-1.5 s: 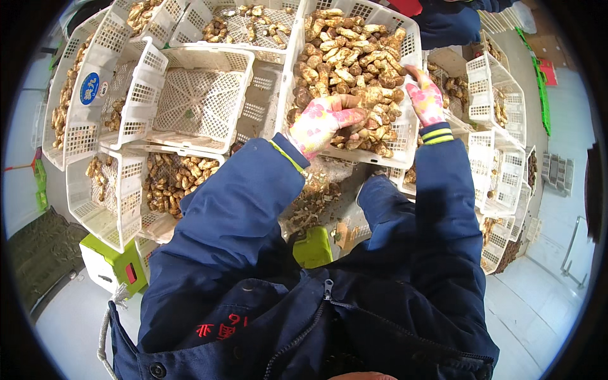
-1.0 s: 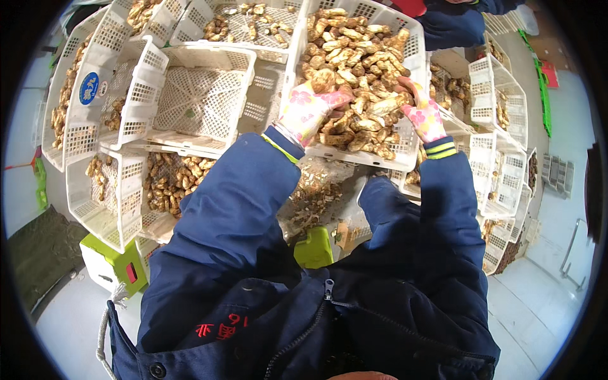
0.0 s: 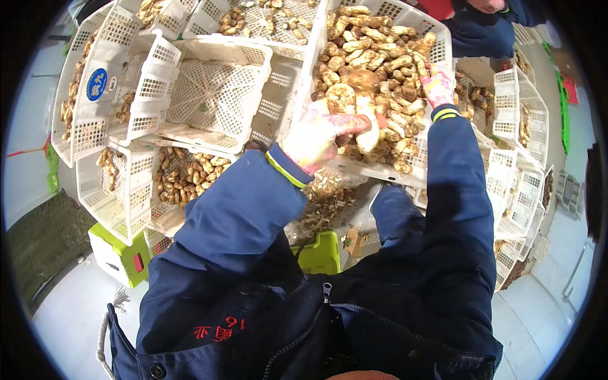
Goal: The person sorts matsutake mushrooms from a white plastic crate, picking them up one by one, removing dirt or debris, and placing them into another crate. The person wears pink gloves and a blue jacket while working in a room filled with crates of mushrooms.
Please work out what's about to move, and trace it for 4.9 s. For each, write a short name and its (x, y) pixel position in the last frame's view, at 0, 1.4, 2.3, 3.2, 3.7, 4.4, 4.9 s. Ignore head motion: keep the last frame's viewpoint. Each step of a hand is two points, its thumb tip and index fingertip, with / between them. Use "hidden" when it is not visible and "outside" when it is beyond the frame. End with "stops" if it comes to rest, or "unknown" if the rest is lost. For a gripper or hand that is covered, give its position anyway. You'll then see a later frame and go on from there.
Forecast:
matsutake mushroom with a round cap: (340, 98) (377, 112) (321, 79) (360, 123) (360, 126) (363, 134) (290, 78)
matsutake mushroom with a long pale stem: (366, 119) (399, 132) (343, 85) (375, 145) (375, 147) (383, 143) (307, 70)
long brown matsutake mushroom: (421, 66) (428, 124) (422, 130) (405, 137) (408, 134) stops
left hand: (362, 125)/(373, 111) (395, 130)/(399, 119) (339, 83)/(343, 81) (376, 136)/(383, 135) (370, 150)/(375, 141) (377, 153)/(384, 138) (308, 77)/(317, 76)
right hand: (421, 76)/(427, 64) (405, 138)/(409, 111) (434, 119)/(426, 106) (414, 133)/(396, 111) (410, 128)/(399, 109) (418, 127)/(405, 107) (412, 117)/(412, 104)

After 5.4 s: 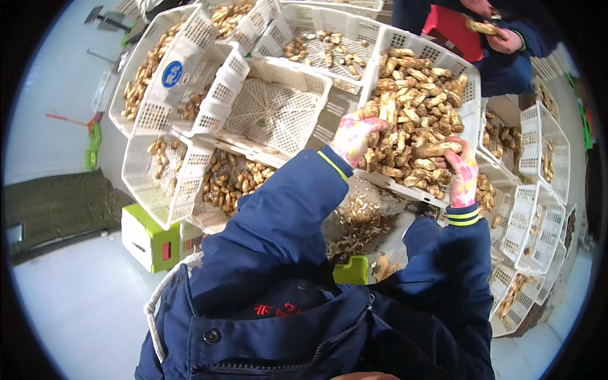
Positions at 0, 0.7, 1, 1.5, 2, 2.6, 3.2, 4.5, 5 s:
matsutake mushroom with a round cap: (371, 112) (374, 114) (371, 114) (369, 112) (355, 104) (353, 103) (240, 93) hidden hidden
matsutake mushroom with a long pale stem: (387, 110) (391, 112) (387, 112) (386, 110) (372, 96) (372, 96) (244, 88) (410, 147) (413, 148)
long brown matsutake mushroom: (437, 149) (439, 156) (437, 155) (436, 157) (436, 157) (436, 157) (431, 154) (435, 161) (487, 165)
left hand: (381, 122)/(383, 116) (387, 125)/(389, 120) (388, 125)/(391, 118) (383, 124)/(387, 117) (369, 110)/(375, 108) (368, 111)/(374, 109) (228, 79)/(234, 79) (408, 146)/(409, 130) (408, 144)/(410, 137)
right hand: (450, 148)/(448, 139) (450, 151)/(448, 142) (448, 151)/(445, 143) (447, 152)/(444, 143) (444, 151)/(443, 143) (446, 151)/(443, 142) (442, 148)/(438, 139) (438, 170)/(426, 161) (490, 167)/(482, 162)

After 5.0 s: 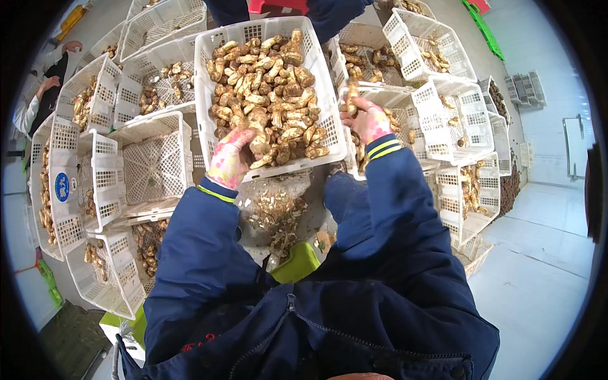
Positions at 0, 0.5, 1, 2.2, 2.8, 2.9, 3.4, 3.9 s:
matsutake mushroom with a long pale stem: (258, 131) (267, 125) (277, 124) hidden hidden hidden hidden hidden
slender tan matsutake mushroom: hidden hidden hidden (221, 127) (224, 131) (234, 134) (176, 124) (194, 134)
matsutake mushroom with a dark cap: hidden hidden hidden hidden hidden hidden (204, 137) (215, 130)
left hand: (249, 132)/(253, 123) (268, 146)/(269, 127) (264, 146)/(258, 123) (228, 129)/(233, 120) (229, 133)/(237, 125) (243, 136)/(251, 130) (184, 124)/(187, 114) (205, 133)/(212, 123)
right hand: (355, 97)/(345, 98) (354, 73)/(344, 74) (280, 134)/(272, 129) (344, 94)/(339, 91) (312, 107)/(314, 92) (310, 107)/(314, 92) (282, 89)/(284, 77) (287, 75)/(286, 62)

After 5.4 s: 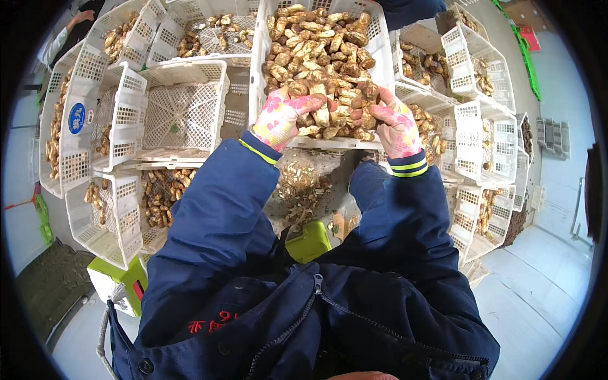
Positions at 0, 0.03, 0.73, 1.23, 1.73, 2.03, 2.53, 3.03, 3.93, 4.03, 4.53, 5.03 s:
slender tan matsutake mushroom: (299, 91) (302, 92) (333, 109) hidden hidden hidden hidden hidden hidden hidden hidden hidden
matsutake mushroom with a dark cap: (320, 106) (323, 107) (348, 109) hidden hidden hidden hidden hidden hidden hidden hidden hidden
stubby brown-capped matsutake mushroom: (369, 100) (370, 100) (361, 112) (356, 119) (355, 100) (346, 101) (347, 99) (346, 99) (343, 101) (343, 111) (378, 99) (380, 85)
left hand: (318, 98)/(327, 88) (322, 101)/(330, 90) (329, 77)/(353, 88) (374, 78)/(376, 71) (349, 116)/(353, 115) (344, 121)/(340, 107) (333, 112)/(344, 102) (337, 114)/(344, 104) (339, 114)/(343, 105) (335, 110)/(349, 105) (365, 114)/(365, 96) (364, 105)/(364, 86)
right hand: (374, 105)/(368, 84) (375, 108)/(370, 86) (341, 178)/(339, 169) (354, 128)/(348, 118) (365, 102)/(350, 85) (351, 106)/(339, 96) (354, 103)/(337, 97) (349, 108)/(339, 100) (360, 101)/(346, 88) (359, 103)/(343, 92) (377, 99)/(371, 91) (350, 105)/(352, 98)

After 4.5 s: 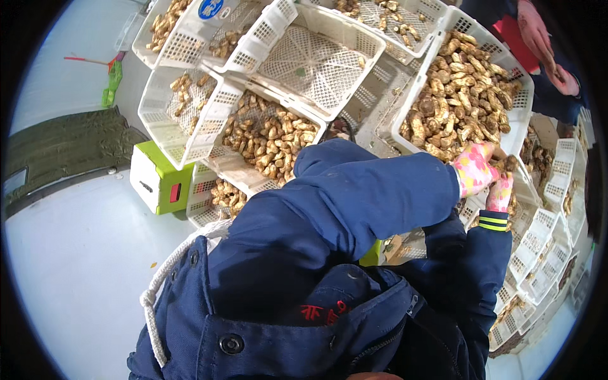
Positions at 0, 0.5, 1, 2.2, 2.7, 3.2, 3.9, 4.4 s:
stubby brown-capped matsutake mushroom: (503, 164) (510, 154) (490, 151) hidden hidden hidden hidden hidden
thick matsutake mushroom: hidden hidden hidden (497, 145) (500, 151) (487, 140) (485, 145) (490, 151)
left hand: (495, 173)/(501, 158) (499, 165)/(505, 148) (485, 144)/(492, 142) (425, 42)/(434, 45) (481, 145)/(487, 147) (477, 145)/(480, 126) (477, 151)/(479, 141) (477, 148)/(478, 145)
right hand: (499, 162)/(497, 152) (472, 151)/(476, 146) (463, 150)/(466, 146) (505, 149)/(507, 128) (511, 163)/(507, 132) (503, 156)/(501, 132) (501, 148)/(491, 135) (504, 157)/(502, 130)

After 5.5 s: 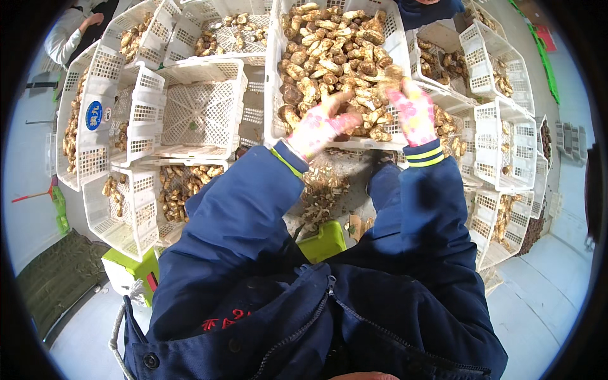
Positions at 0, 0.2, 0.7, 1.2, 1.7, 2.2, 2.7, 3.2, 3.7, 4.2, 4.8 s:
handful of matsutake mushrooms: hidden hidden (286, 87) (286, 91) (290, 81) (310, 90) (288, 91) (308, 95) (305, 98) (319, 111) (318, 115)
small pale matsutake mushroom: hidden hidden hidden hidden hidden hidden hidden hidden (351, 60) (326, 92) (327, 98)
left hand: (358, 118)/(352, 95) (331, 95)/(340, 92) (277, 65)/(289, 55) (286, 69)/(297, 64) (304, 79)/(308, 69) (301, 79)/(311, 61) (275, 73)/(289, 67) (290, 83)/(309, 70) (298, 83)/(309, 70) (307, 82)/(320, 80) (314, 92)/(319, 89)
right hand: (385, 88)/(391, 92) (366, 95)/(365, 79) (363, 109)/(360, 95) (364, 102)/(360, 93) (367, 101)/(366, 97) (357, 56)/(356, 44) (367, 78)/(361, 68) (334, 70)/(337, 58) (365, 63)/(353, 53) (339, 98)/(331, 83) (330, 109)/(321, 83)

